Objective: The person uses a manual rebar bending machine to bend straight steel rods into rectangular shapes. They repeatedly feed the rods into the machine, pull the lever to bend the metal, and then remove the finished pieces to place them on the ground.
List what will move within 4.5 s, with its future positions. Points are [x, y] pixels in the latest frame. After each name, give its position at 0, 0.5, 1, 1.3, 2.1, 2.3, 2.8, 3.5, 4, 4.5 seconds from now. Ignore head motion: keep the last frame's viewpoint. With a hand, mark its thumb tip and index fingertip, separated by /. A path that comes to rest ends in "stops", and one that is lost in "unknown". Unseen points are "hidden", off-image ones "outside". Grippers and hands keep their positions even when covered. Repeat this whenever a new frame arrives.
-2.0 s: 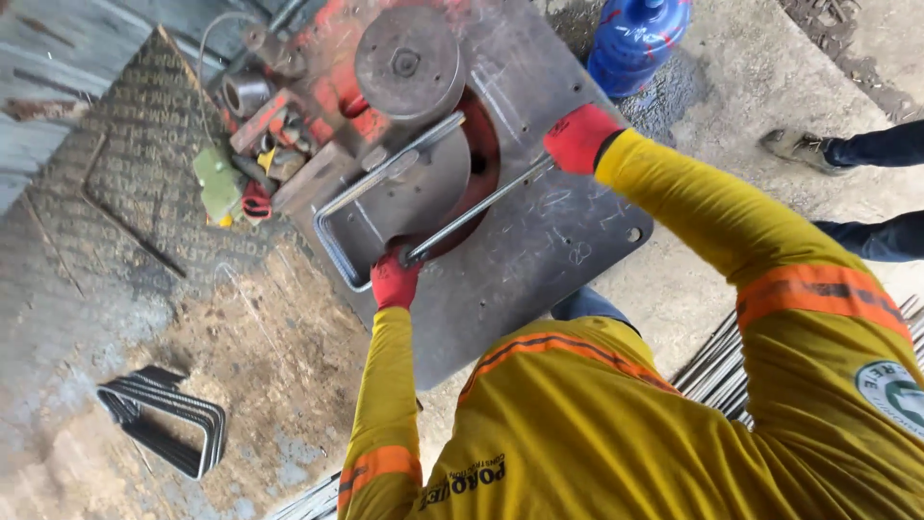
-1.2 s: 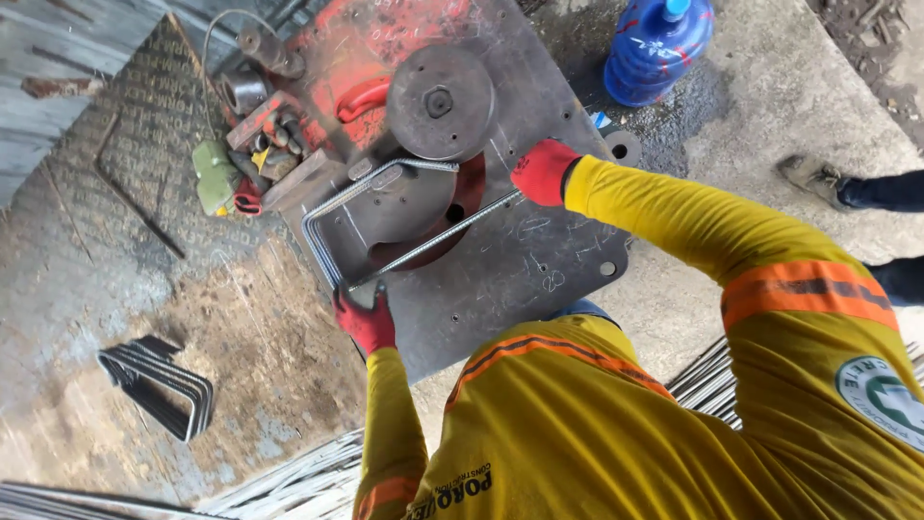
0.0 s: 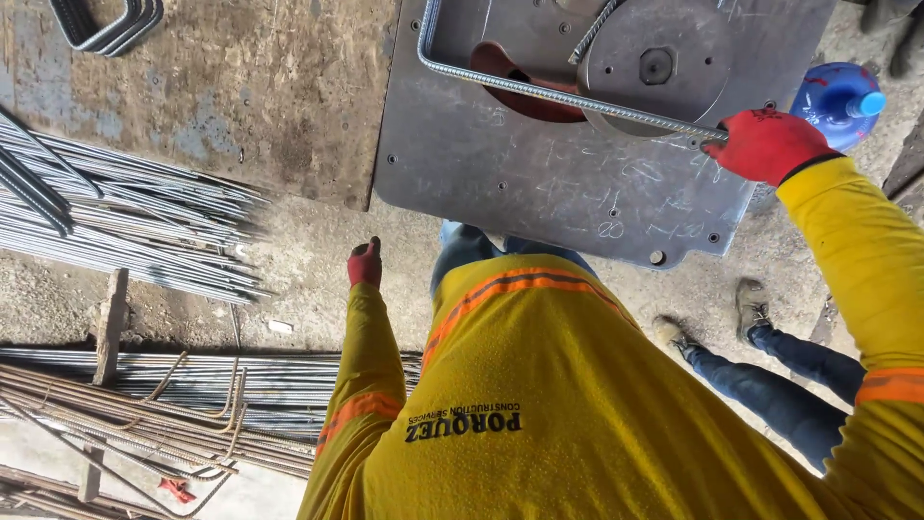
bunch of bent steel rebar rods: [520, 79] [511, 75] [529, 77] [529, 71] [542, 37] [537, 40] [547, 31] outside outside outside
left hand: [375, 240]/[372, 247] [383, 250]/[384, 265] [354, 241]/[353, 244] [405, 164]/[414, 164] [470, 54]/[472, 75] [478, 62]/[480, 76] outside [429, 14]/[443, 51] [425, 39]/[396, 41] [434, 27]/[428, 25]
right hand: [704, 144]/[730, 142] [682, 156]/[706, 150] [699, 154]/[718, 162] [698, 130]/[706, 150] [785, 122]/[784, 113] [791, 131]/[775, 106] [740, 160]/[758, 148] [778, 14]/outside [741, 24]/[776, 0] [574, 86]/[568, 81]

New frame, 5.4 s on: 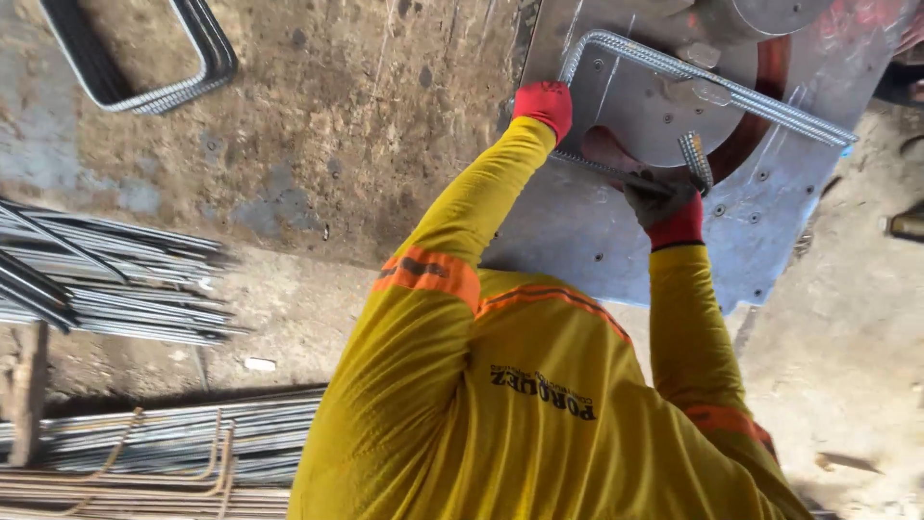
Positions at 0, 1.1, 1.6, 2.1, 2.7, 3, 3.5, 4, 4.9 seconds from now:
bunch of bent steel rebar rods: [657, 98] [681, 121] [680, 136] [695, 145] [663, 146] [662, 153] [667, 152] [690, 157] [659, 158]
left hand: [561, 104]/[561, 110] [573, 115]/[551, 107] [581, 122]/[558, 111] [608, 132]/[607, 74] [640, 87]/[647, 58] [649, 78]/[650, 61] [618, 115]/[598, 119] [631, 139]/[624, 149] [591, 131]/[593, 129]
right hand: [651, 179]/[651, 177] [694, 187]/[681, 184] [677, 172]/[678, 177] [683, 178]/[681, 189] [687, 176]/[686, 181] [688, 183]/[690, 179] [721, 171]/[714, 180] [722, 218]/[716, 209] [719, 206]/[693, 204]

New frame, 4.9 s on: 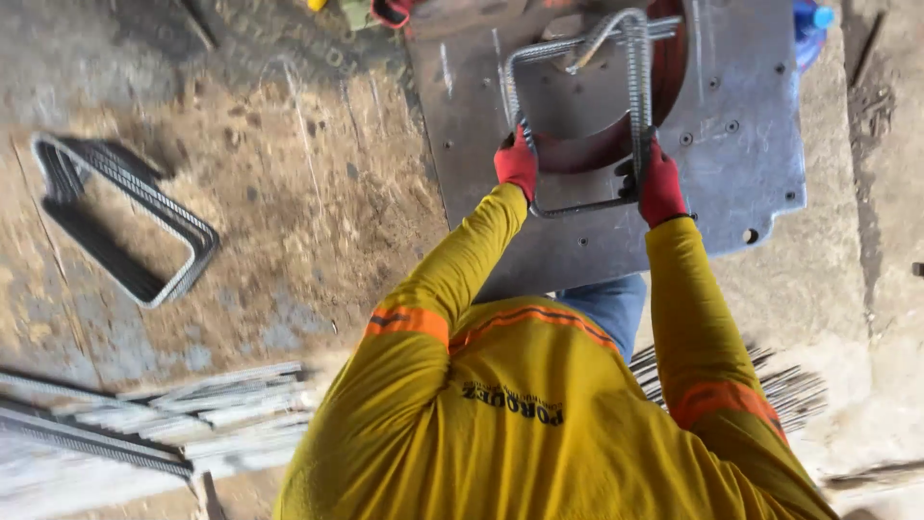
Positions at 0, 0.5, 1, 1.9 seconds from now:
left hand: [511, 127]/[515, 123] [522, 133]/[537, 144] [521, 138]/[536, 153] [530, 137]/[541, 155]

